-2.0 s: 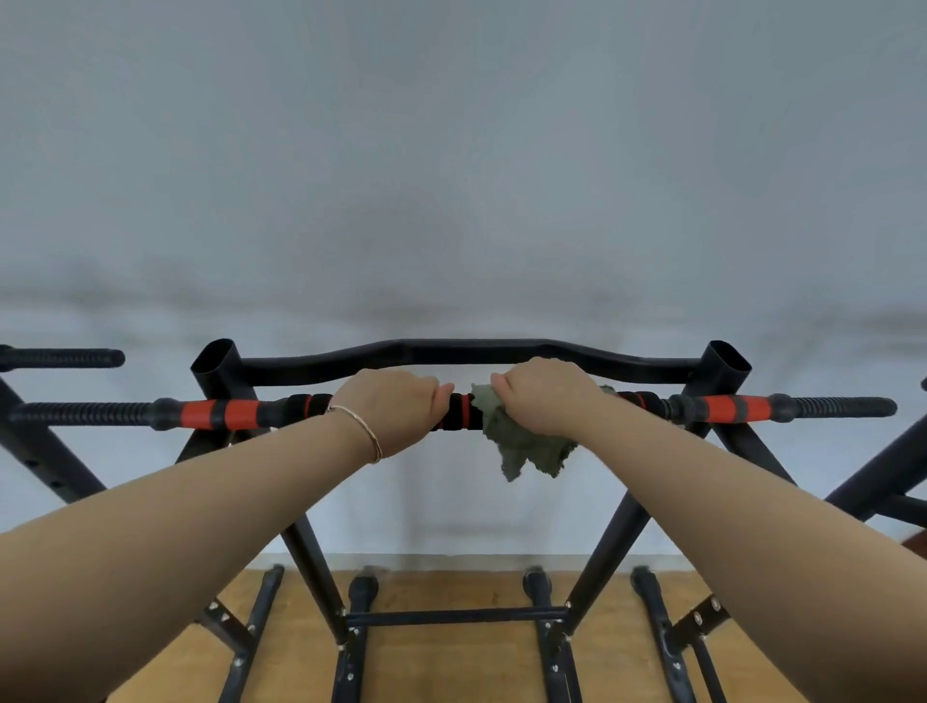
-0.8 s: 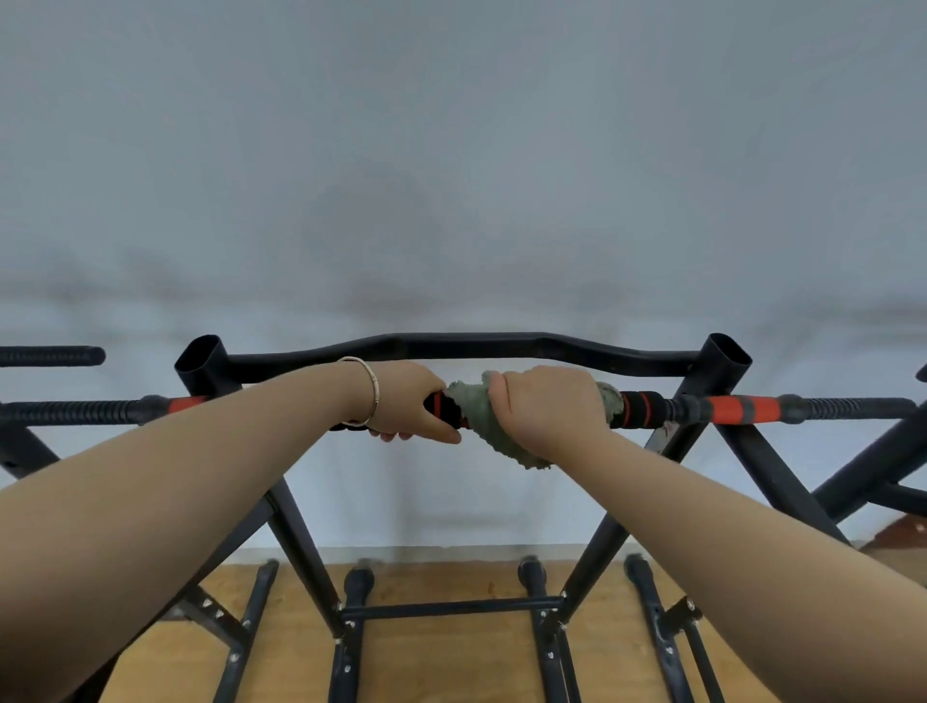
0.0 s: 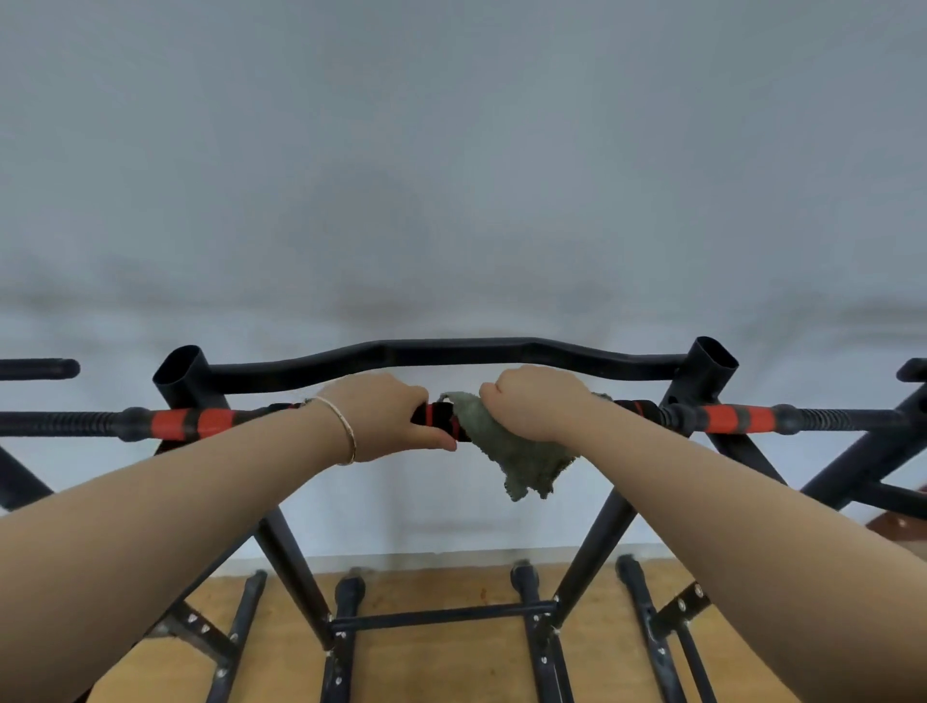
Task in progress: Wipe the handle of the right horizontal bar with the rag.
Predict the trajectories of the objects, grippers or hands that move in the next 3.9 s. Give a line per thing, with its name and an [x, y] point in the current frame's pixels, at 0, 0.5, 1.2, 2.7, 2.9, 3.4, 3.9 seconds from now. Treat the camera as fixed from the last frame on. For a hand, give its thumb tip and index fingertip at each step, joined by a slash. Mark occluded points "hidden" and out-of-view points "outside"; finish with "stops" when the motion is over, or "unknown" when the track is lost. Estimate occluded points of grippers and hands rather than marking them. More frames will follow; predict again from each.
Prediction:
green rag: [519, 446] [494, 421] [544, 416] [527, 404] [549, 446] [528, 425] [533, 433]
black and red barbell bar: [455, 420] [459, 420] [463, 426] [471, 423] [473, 423] [473, 427] [472, 419]
left hand: [456, 441]/[402, 425] [464, 425]/[417, 435] [465, 401]/[414, 422] [507, 432]/[460, 437] [510, 445]/[457, 422] [497, 451]/[449, 442] [497, 449]/[441, 416]
right hand: [496, 383]/[514, 405] [529, 430]/[498, 381] [557, 345]/[567, 377] [557, 417]/[563, 418] [537, 398]/[552, 408] [555, 425]/[565, 428] [497, 388]/[545, 429]

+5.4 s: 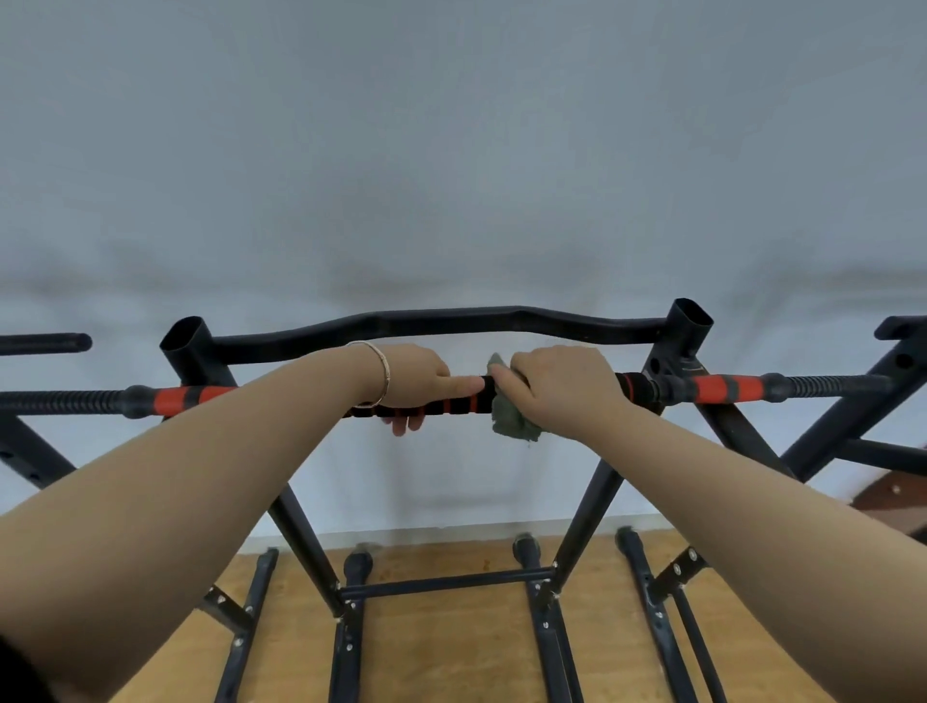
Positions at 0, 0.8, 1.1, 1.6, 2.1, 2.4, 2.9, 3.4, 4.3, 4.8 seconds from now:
green rag: [513, 415] [520, 410] [517, 415] [519, 419] [523, 392] [535, 386] [606, 396] [586, 380] [572, 400] [570, 407]
left hand: [480, 378]/[436, 409] [468, 416]/[435, 397] [469, 425]/[424, 409] [476, 406]/[435, 424] [476, 399]/[425, 388] [462, 399]/[416, 397] [577, 389]/[559, 361] [554, 335]/[539, 309] [509, 400]/[466, 374] [516, 399]/[475, 395]
right hand: [497, 361]/[532, 390] [487, 384]/[537, 398] [494, 361]/[528, 391] [511, 395]/[534, 405] [511, 351]/[536, 366] [526, 339]/[551, 371] [589, 371]/[576, 350] [614, 324]/[605, 306] [555, 346]/[576, 365] [558, 343]/[586, 374]

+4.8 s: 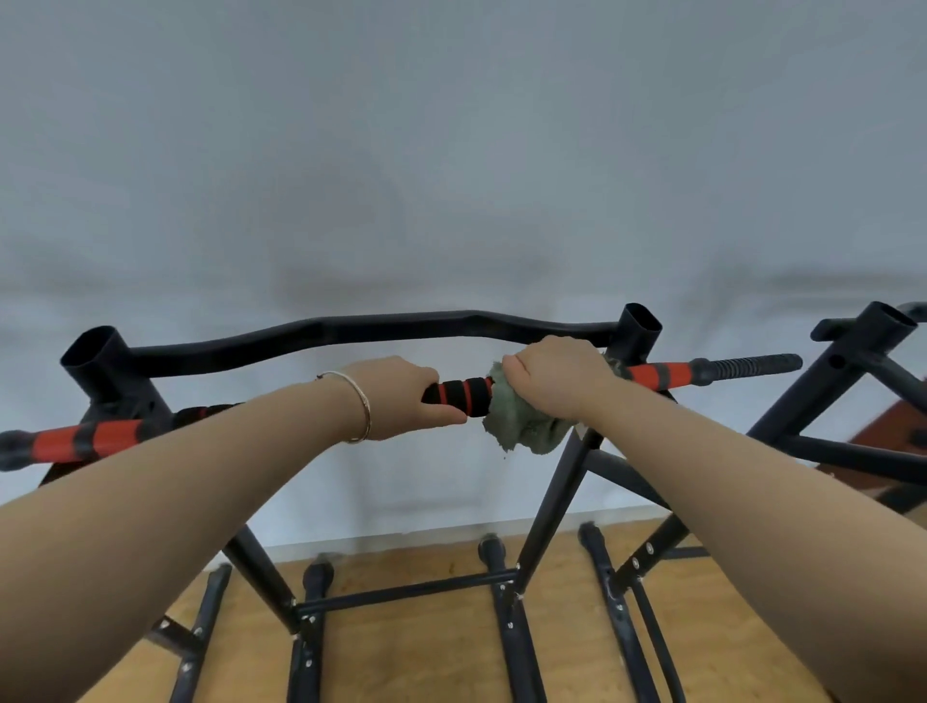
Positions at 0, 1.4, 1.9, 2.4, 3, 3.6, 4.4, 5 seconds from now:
green rag: [521, 416] [502, 401] [508, 402] [512, 410] [540, 374] [557, 374] [607, 389] [598, 386]
black and red barbell bar: [406, 403] [386, 389] [382, 394] [379, 399] [378, 391] [390, 396] [399, 396] [410, 397]
left hand: [464, 410]/[423, 407] [450, 358]/[429, 387] [424, 365]/[424, 367] [416, 385]/[430, 368] [459, 374]/[462, 359] [531, 359]/[537, 360] [615, 407]/[584, 382] [617, 361]/[597, 342]
right hand: [509, 351]/[537, 382] [495, 349]/[519, 378] [486, 336]/[508, 368] [492, 353]/[511, 367] [540, 306]/[533, 354] [598, 364]/[567, 354] [646, 369]/[640, 375] [652, 375]/[638, 348]

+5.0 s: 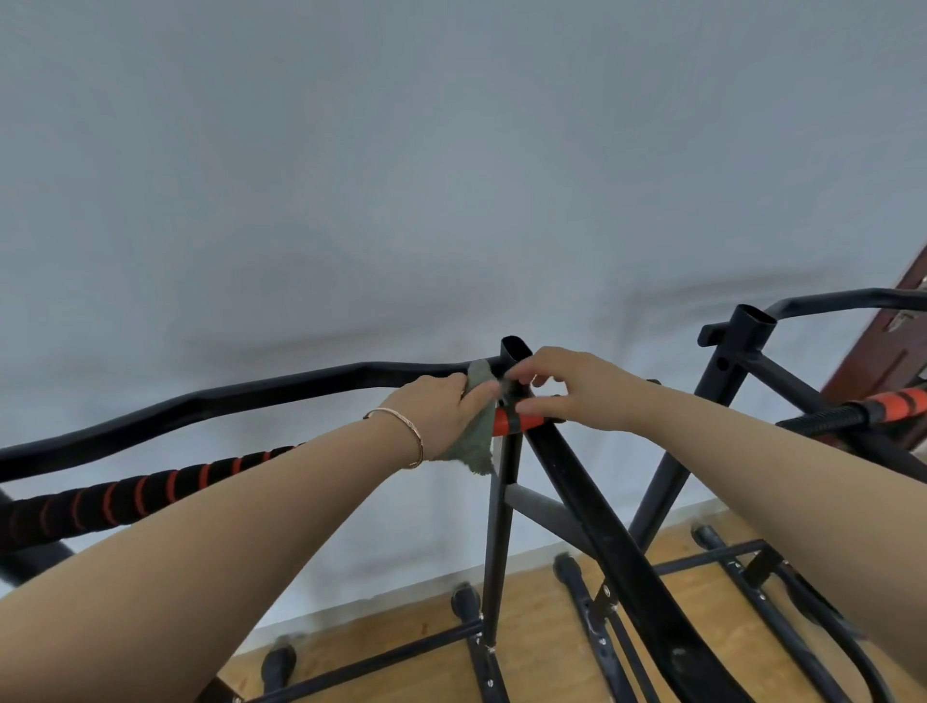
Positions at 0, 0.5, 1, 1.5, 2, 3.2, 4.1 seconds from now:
green rag: [475, 423] [445, 433] [443, 402] [465, 421] [424, 426] [432, 422] [523, 417]
black and red barbell bar: [268, 465] [241, 476] [241, 476] [241, 476] [249, 461] [244, 459] [310, 452]
left hand: [485, 397]/[472, 380] [421, 407]/[423, 398] [412, 385]/[405, 376] [426, 406]/[430, 363] [394, 412]/[353, 440] [394, 427]/[347, 435] [526, 434]/[512, 400]
right hand: [519, 406]/[508, 381] [491, 398]/[476, 394] [467, 360]/[461, 351] [514, 399]/[499, 368] [432, 438]/[446, 414] [428, 397]/[470, 419] [550, 393]/[553, 405]

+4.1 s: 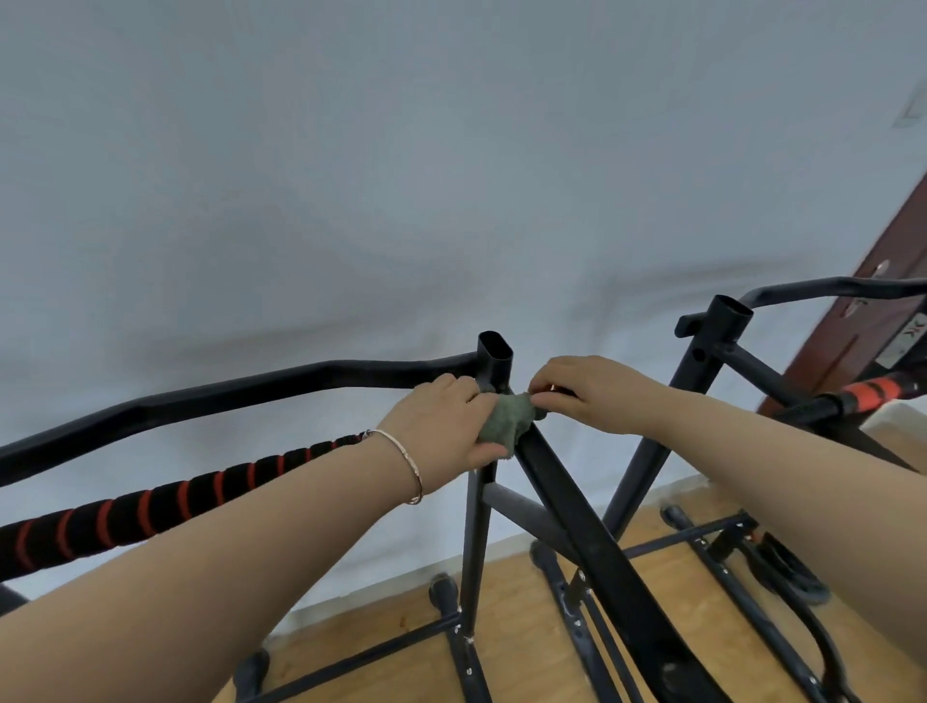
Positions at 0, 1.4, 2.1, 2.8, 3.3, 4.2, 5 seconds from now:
green rag: [503, 419] [496, 420] [461, 442] [452, 444] [460, 432] [481, 417] [601, 394]
black and red barbell bar: [268, 471] [301, 452] [294, 462] [282, 468] [279, 478] [286, 487] [286, 487]
left hand: [506, 438]/[491, 400] [484, 431]/[462, 437] [514, 373]/[458, 438] [467, 394]/[460, 378] [488, 377]/[479, 395] [491, 375]/[488, 355] [544, 365]/[524, 375]
right hand: [531, 393]/[533, 405] [531, 377]/[561, 407] [519, 358]/[565, 392] [532, 375]/[565, 405] [518, 382]/[518, 392] [518, 376]/[518, 376] [612, 365]/[601, 353]

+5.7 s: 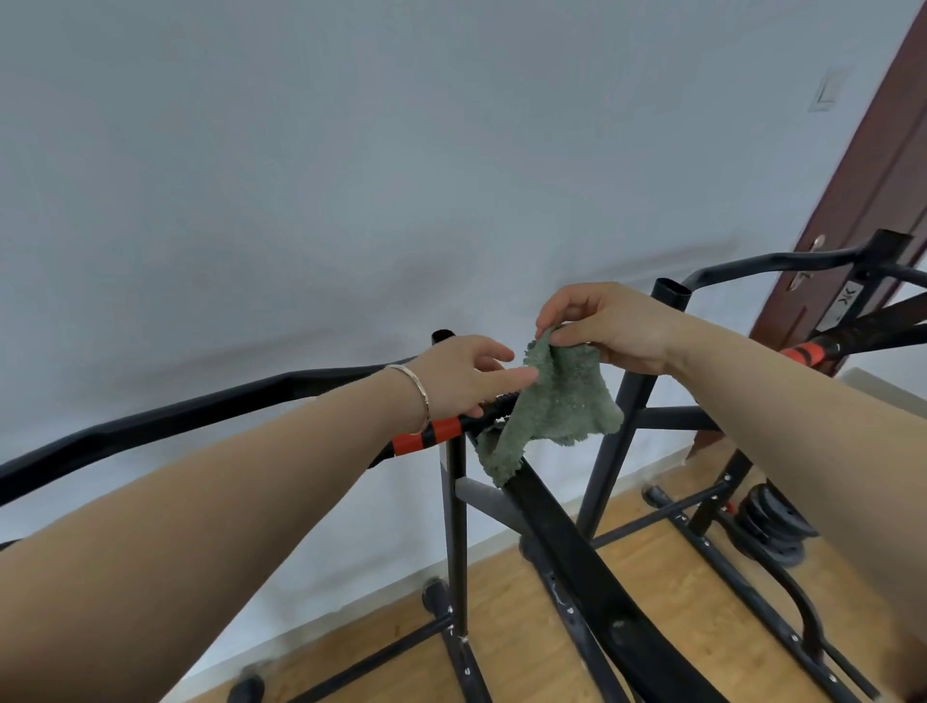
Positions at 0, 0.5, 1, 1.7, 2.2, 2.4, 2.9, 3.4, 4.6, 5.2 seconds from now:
green rag: [555, 399] [561, 379] [552, 379] [553, 372] [540, 375] [539, 392] [493, 421] [492, 423] [522, 386] [428, 437]
black and red barbell bar: [239, 488] [239, 488] [239, 488] [239, 488] [239, 488] [239, 488] [223, 489] [229, 490] [220, 491] [186, 500]
left hand: [536, 370]/[518, 358] [546, 383]/[525, 373] [517, 385]/[525, 387] [542, 369]/[548, 372] [486, 353]/[495, 367] [488, 348]/[479, 338] [455, 400]/[433, 401] [472, 416]/[447, 404] [470, 420]/[445, 426] [348, 355]/[357, 353]
right hand: [550, 344]/[539, 333] [544, 309]/[544, 296] [546, 299]/[546, 288] [536, 300]/[538, 287] [552, 304]/[555, 291] [572, 325]/[563, 329] [492, 412]/[496, 398] [481, 412]/[497, 398] [516, 328]/[528, 346] [412, 375]/[447, 403]

